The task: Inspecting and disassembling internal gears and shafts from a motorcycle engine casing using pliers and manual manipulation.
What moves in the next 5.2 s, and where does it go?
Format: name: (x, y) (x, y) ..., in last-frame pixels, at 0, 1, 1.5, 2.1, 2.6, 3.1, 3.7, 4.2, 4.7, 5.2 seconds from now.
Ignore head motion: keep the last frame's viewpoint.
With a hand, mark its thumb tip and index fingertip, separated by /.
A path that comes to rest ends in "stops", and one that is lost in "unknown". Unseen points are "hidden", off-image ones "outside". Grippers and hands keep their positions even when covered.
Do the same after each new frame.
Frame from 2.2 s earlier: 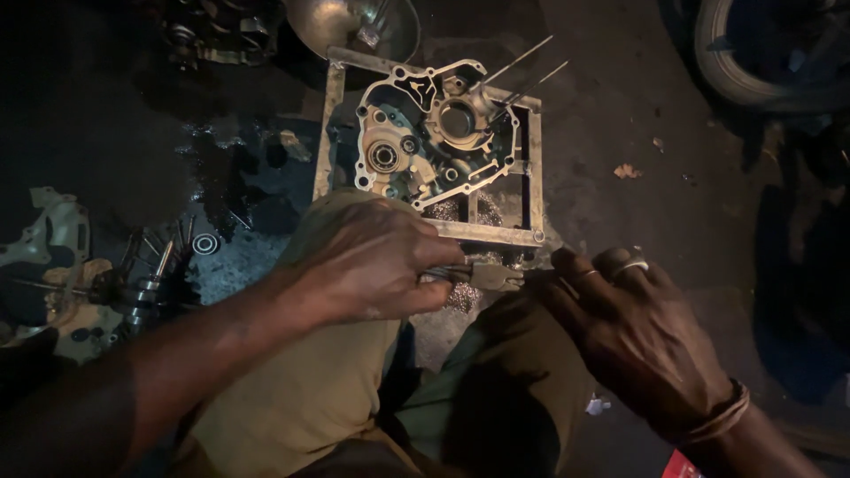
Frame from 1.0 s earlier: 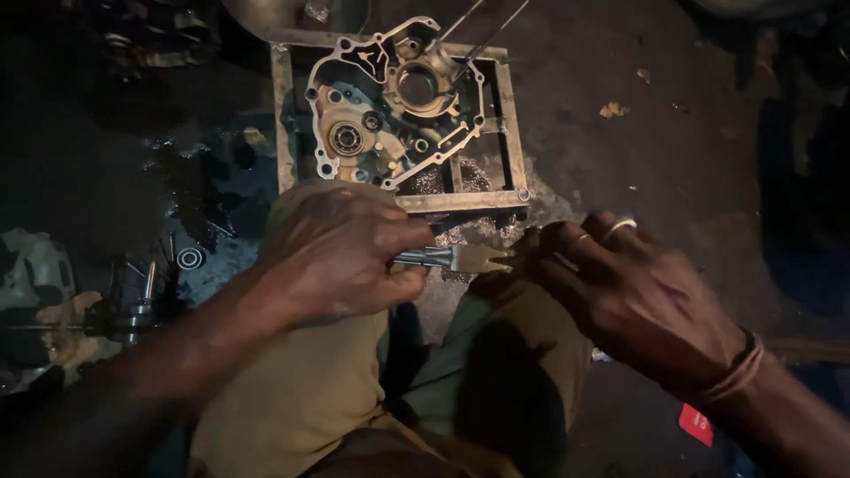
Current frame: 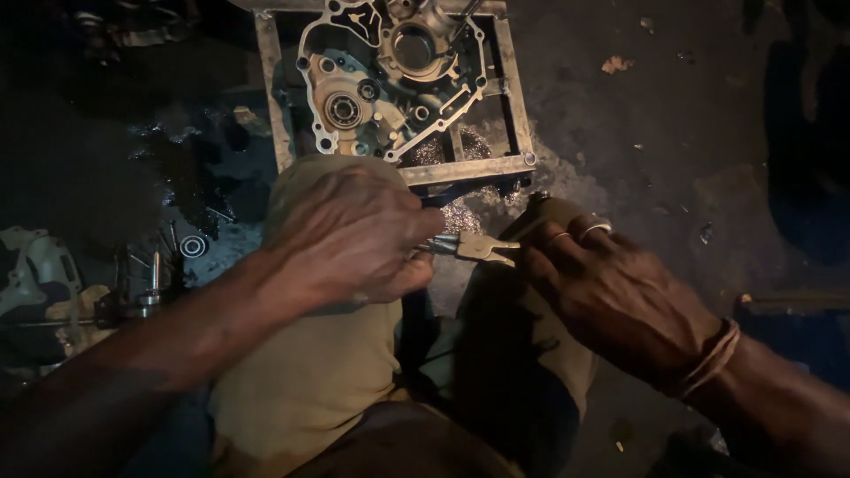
splined steel gear shaft: (436, 243) (429, 249) (432, 252) (425, 252) (419, 249) stops
metal circlip pliers: (478, 247) (478, 258) (495, 259) (489, 261) (486, 261) (486, 259) (477, 261) (481, 267) (483, 264) (488, 265)
left hand: (407, 258)/(396, 247) (418, 260)/(414, 249) (429, 269)/(434, 244) (422, 261)/(422, 253) (425, 268)/(419, 250) (423, 270)/(429, 244) (419, 266)/(429, 244) (420, 269)/(430, 245) (423, 266)/(430, 247) (422, 267)/(427, 252)
right hand: (562, 282)/(518, 240) (547, 304)/(523, 263) (590, 300)/(550, 267) (583, 300)/(551, 275) (580, 306)/(550, 278) (591, 306)/(551, 277) (587, 302)/(557, 275) (582, 319)/(556, 293) (600, 322)/(570, 270) (603, 325)/(572, 285)

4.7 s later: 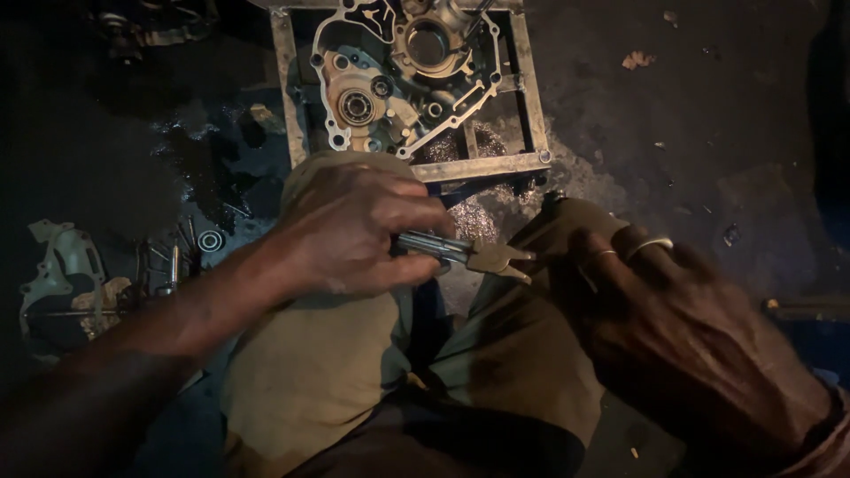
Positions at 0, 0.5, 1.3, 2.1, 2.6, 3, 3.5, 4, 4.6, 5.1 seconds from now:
splined steel gear shaft: (422, 243) (422, 245) (425, 244) (423, 243) (427, 242) (430, 243) (362, 140) (490, 204) (472, 174) (267, 256)
metal circlip pliers: (491, 259) (495, 260) (486, 262) (498, 259) (489, 255) (484, 255) (584, 119) (706, 125) (661, 58) (546, 382)
left hand: (428, 260)/(435, 241) (427, 261)/(433, 246) (427, 260)/(436, 240) (431, 263)/(444, 238) (428, 258)/(438, 239) (421, 262)/(440, 226) (383, 133)/(385, 115) (511, 185)/(519, 148) (496, 175)/(506, 151) (274, 184)/(273, 184)
right hand: (610, 319)/(580, 265) (612, 322)/(582, 281) (603, 310)/(582, 276) (623, 331)/(597, 270) (606, 313)/(579, 277) (597, 294)/(572, 265) (543, 207)/(519, 208) (578, 211)/(581, 161) (604, 186)/(619, 141) (527, 382)/(546, 385)

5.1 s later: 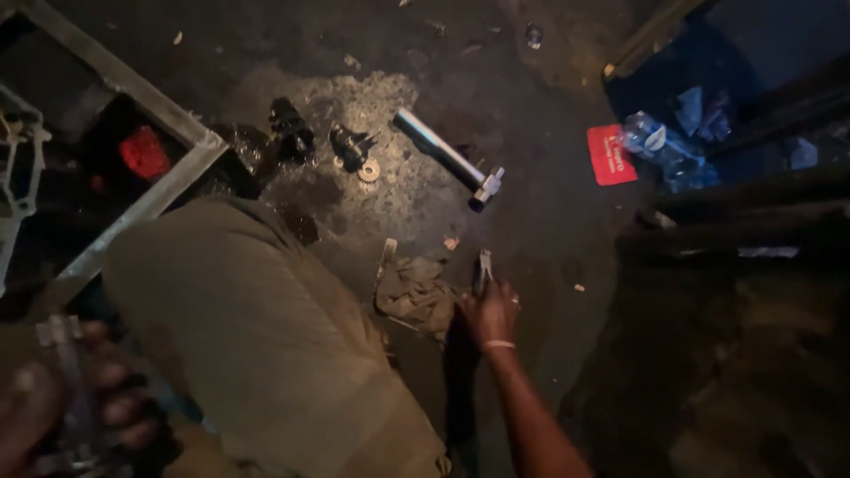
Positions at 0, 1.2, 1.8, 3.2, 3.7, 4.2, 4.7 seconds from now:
splined steel gear shaft: (74, 396) outside outside hidden hidden (65, 255) (111, 240)
metal circlip pliers: (483, 274) hidden hidden hidden hidden hidden (339, 361)
thin screwdriver with loop handle: hidden outside outside hidden hidden (234, 234) (233, 217)
left hand: (1, 336)/(13, 331) outside outside/(0, 202) (402, 120)/(415, 107) (325, 218)/(330, 188) (67, 289)/(68, 228) (109, 270)/(98, 261)
right hand: (466, 286)/(486, 275) outside outside (510, 196)/(526, 186) (463, 285)/(475, 272) (133, 252)/(130, 243) (156, 234)/(161, 228)

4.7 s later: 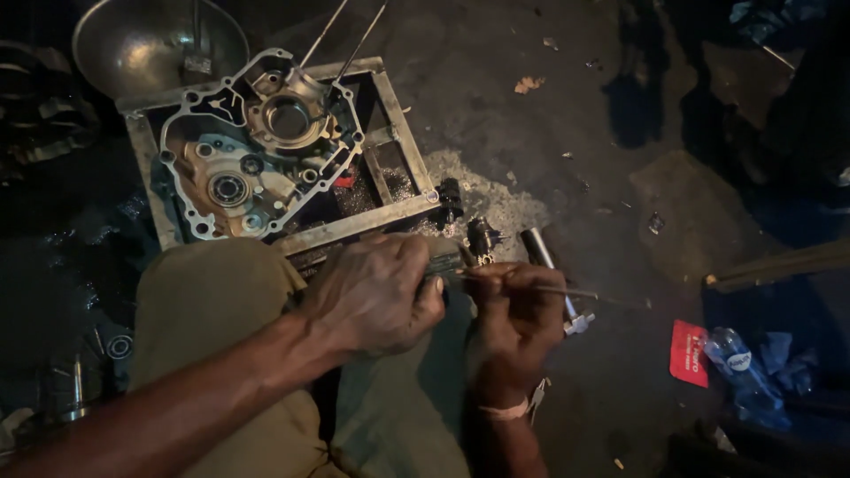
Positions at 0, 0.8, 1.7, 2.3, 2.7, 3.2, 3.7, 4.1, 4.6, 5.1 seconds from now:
splined steel gear shaft: (438, 264) (420, 257) (418, 264) (444, 285) (464, 301) (389, 281) (382, 290) stops
thin screwdriver with loop handle: (558, 291) (565, 275) (588, 301) (603, 319) (613, 356) (570, 338) (452, 301) (432, 290) (427, 289) (416, 287)
left hand: (433, 281)/(416, 271) (413, 277)/(414, 265) (412, 283)/(426, 273) (436, 305)/(432, 289) (459, 329)/(473, 276) (387, 304)/(374, 268) (385, 308)/(356, 287) (387, 311)/(357, 288) (389, 308)/(360, 292) (391, 303)/(358, 291)
right hand: (491, 277)/(508, 277) (489, 276)/(506, 263) (472, 265)/(484, 251) (594, 308)/(577, 293) (603, 355)/(586, 288) (572, 384)/(539, 296) (500, 331)/(486, 293) (498, 315)/(448, 273) (485, 289)/(435, 266) (481, 320)/(426, 270)

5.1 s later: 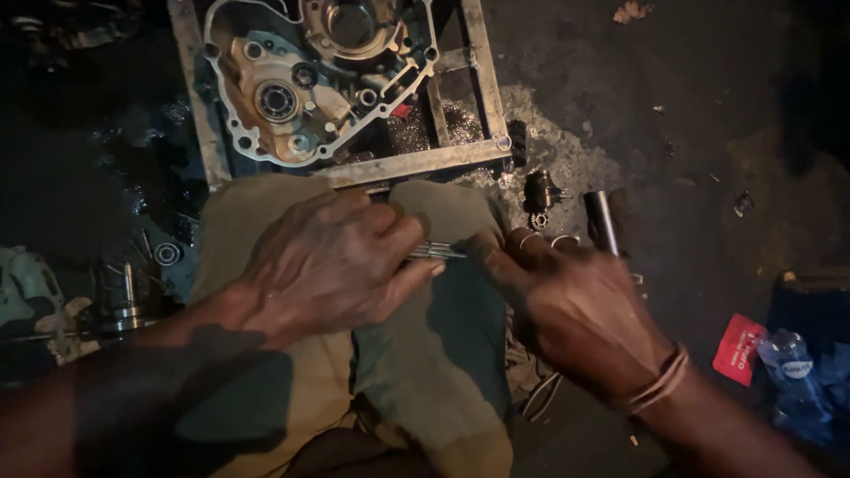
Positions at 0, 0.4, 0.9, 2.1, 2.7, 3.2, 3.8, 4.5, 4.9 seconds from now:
splined steel gear shaft: (425, 251) (421, 255) (418, 249) (417, 252) (423, 269) (422, 269) (314, 46) (317, 79) (321, 81)
thin screwdriver with loop handle: (461, 255) (459, 254) (456, 249) hidden (487, 282) (475, 280) (423, 176) (372, 77) (374, 88)
left hand: (432, 271)/(394, 250) (427, 270)/(389, 252) (430, 268)/(390, 249) (422, 277)/(394, 243) (426, 291)/(400, 246) (422, 287)/(397, 251) (300, 65)/(285, 47) (301, 91)/(311, 73) (318, 95)/(310, 80)
right hand: (531, 307)/(476, 238) (527, 263)/(490, 227) (509, 274)/(472, 245) (513, 272)/(476, 231) (562, 313)/(508, 267) (544, 312)/(509, 259) (407, 65)/(358, 28) (404, 82)/(389, 74) (412, 85)/(395, 83)

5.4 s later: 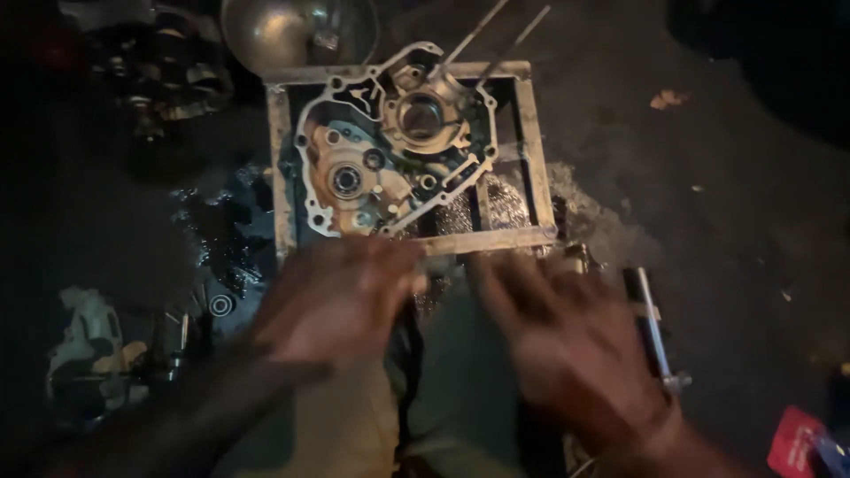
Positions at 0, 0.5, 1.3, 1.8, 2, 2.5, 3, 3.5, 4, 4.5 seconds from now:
splined steel gear shaft: (428, 267) (482, 349) (463, 351) (473, 425) (479, 439) (496, 455) (532, 453) (527, 475) (487, 362) (437, 323)
thin screwdriver with loop handle: hidden hidden hidden hidden (559, 396) hidden hidden hidden hidden (479, 315)
left hand: (410, 281)/(415, 270) (466, 367)/(468, 339) (467, 374)/(465, 327) (492, 422)/(490, 408) (496, 430)/(494, 414) (521, 457)/(523, 436) outside/(550, 453) outside (487, 392)/(508, 357) (448, 358)/(438, 319)
right hand: (520, 311)/(483, 245) (561, 402)/(534, 343) (558, 365)/(526, 338) (565, 414)/(549, 392) (566, 432)/(550, 409) (541, 452)/(550, 386) (563, 447)/(575, 408) (559, 477)/(570, 440) (511, 372)/(517, 348) (474, 337)/(479, 311)

